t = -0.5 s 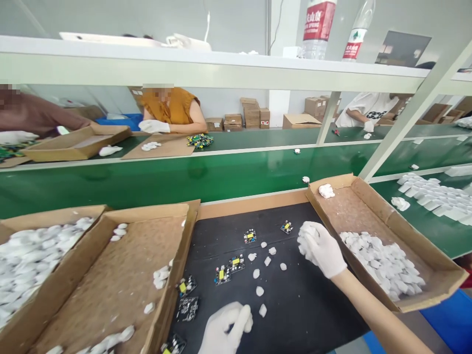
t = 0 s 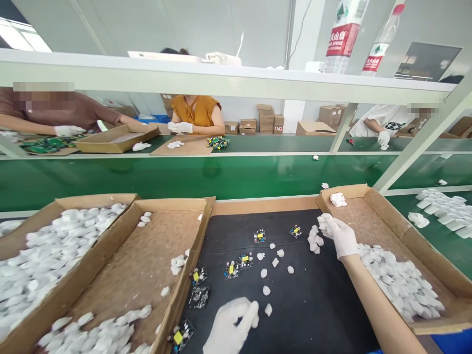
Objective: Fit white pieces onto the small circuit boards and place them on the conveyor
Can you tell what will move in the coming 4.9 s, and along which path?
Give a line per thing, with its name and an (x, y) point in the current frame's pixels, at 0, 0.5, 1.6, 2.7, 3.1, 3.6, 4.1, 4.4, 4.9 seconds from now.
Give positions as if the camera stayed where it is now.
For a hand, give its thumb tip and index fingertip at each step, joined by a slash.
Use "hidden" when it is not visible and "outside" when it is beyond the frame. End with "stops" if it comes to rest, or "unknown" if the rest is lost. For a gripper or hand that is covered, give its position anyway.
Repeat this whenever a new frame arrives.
small black circuit board with yellow part: (260, 237) (260, 237) (260, 237) (260, 237) (260, 237) (261, 234) (272, 237) (275, 238) (279, 243)
handful of white plastic pieces: (318, 235) (292, 227) (315, 240) (316, 236) stops
small white plastic piece: hidden hidden hidden (282, 251) (282, 252) (282, 250) (281, 240) (280, 243) (286, 245)
small white plastic piece: hidden hidden (276, 234) hidden hidden hidden (238, 230) stops
left hand: (255, 301)/(254, 329) (281, 243)/(275, 222) (273, 231)/(271, 229) (245, 231)/(248, 226) (254, 239)/(258, 231) (257, 240)/(258, 231) (268, 245)/(270, 234) (270, 246)/(272, 236) (285, 251)/(280, 236)
right hand: (326, 214)/(321, 217) (292, 219)/(291, 218) (312, 213)/(309, 208) (283, 249)/(276, 247) (284, 251)/(276, 249) (281, 255)/(283, 256) (280, 243)/(276, 235) (279, 246)/(281, 240) (283, 245)/(277, 244)

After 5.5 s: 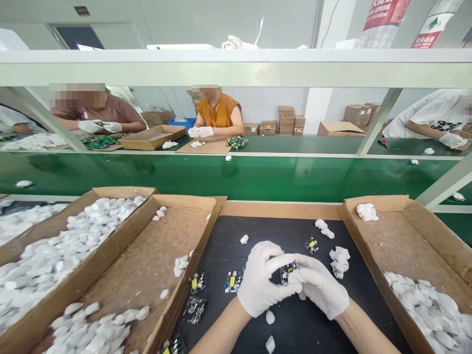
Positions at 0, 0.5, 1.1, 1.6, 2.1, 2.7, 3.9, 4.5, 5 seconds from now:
left hand: (305, 287)/(297, 258) (297, 276)/(294, 258) (299, 280)/(300, 261) (300, 284)/(297, 265) (302, 285)/(299, 259) (295, 279)/(295, 258) (305, 294)/(296, 262) (305, 319)/(301, 258) (301, 295)/(296, 270)
right hand: (291, 273)/(282, 270) (290, 265)/(285, 272) (294, 266)/(293, 278) (285, 275)/(282, 285) (290, 268)/(290, 280) (286, 270)/(288, 273) (301, 266)/(286, 279) (290, 290)/(284, 291) (296, 270)/(289, 295)

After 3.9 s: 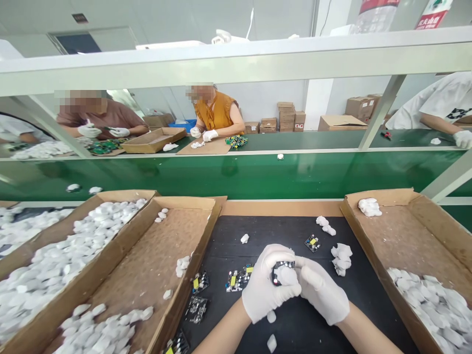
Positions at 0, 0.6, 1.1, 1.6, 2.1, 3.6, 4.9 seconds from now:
left hand: (304, 293)/(296, 261) (305, 319)/(300, 257) (300, 294)/(295, 268) (295, 277)/(293, 255) (303, 293)/(299, 259) (301, 282)/(300, 261) (269, 192)/(267, 188)
right hand: (300, 265)/(284, 278) (288, 290)/(283, 290) (294, 269)/(288, 295) (294, 262)/(289, 279) (283, 273)/(294, 286) (284, 280)/(295, 281) (299, 255)/(288, 257)

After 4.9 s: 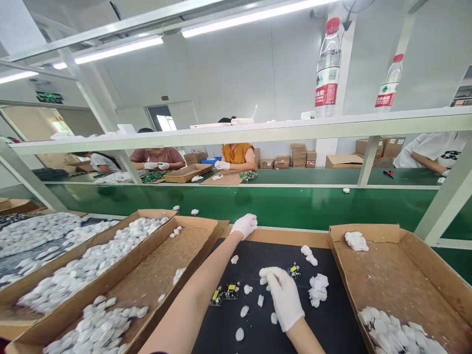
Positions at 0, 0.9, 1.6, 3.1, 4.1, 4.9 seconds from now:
small white plastic piece: (235, 259) (239, 259) (265, 244) (270, 260) hidden (272, 262)
left hand: (261, 219)/(260, 216) (240, 262)/(245, 257) (269, 248)/(268, 239) (273, 264)/(274, 258) (265, 253)/(263, 247) (271, 266)/(276, 256)
right hand: (267, 272)/(261, 275) (291, 278)/(282, 261) (298, 267)/(293, 253) (275, 259)/(274, 261) (268, 291)/(257, 281) (276, 267)/(279, 263)

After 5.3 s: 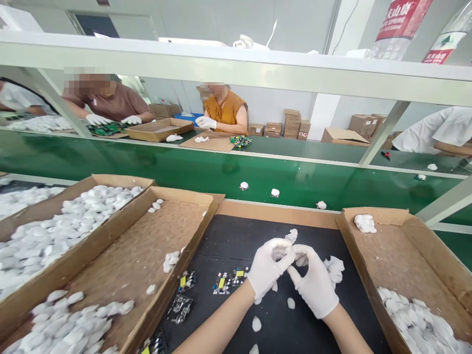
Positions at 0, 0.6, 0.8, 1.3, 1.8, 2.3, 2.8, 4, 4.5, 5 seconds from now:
small black circuit board with yellow part: (305, 254) (305, 254) (305, 254) (304, 257) (293, 259) (290, 256) (293, 252) (295, 258) (296, 265) (296, 265)
small white plastic piece: (294, 252) (300, 255) hidden hidden hidden hidden (300, 258) (301, 263) (303, 265) (301, 268)
left hand: (295, 254)/(292, 248) (292, 257)/(303, 245) (277, 241)/(284, 234) (278, 242)/(285, 239) (296, 251)/(305, 249) (298, 268)/(297, 246) (290, 262)/(293, 242) (297, 270)/(299, 245) (298, 271)/(304, 252) (300, 276)/(302, 252)
right hand: (292, 265)/(290, 254) (306, 249)/(299, 242) (319, 239)/(318, 232) (303, 258)/(298, 243) (298, 263)/(289, 246) (300, 257)/(295, 249) (301, 260)/(297, 263) (304, 253)/(301, 264) (297, 258)/(291, 261) (302, 260)/(297, 264)

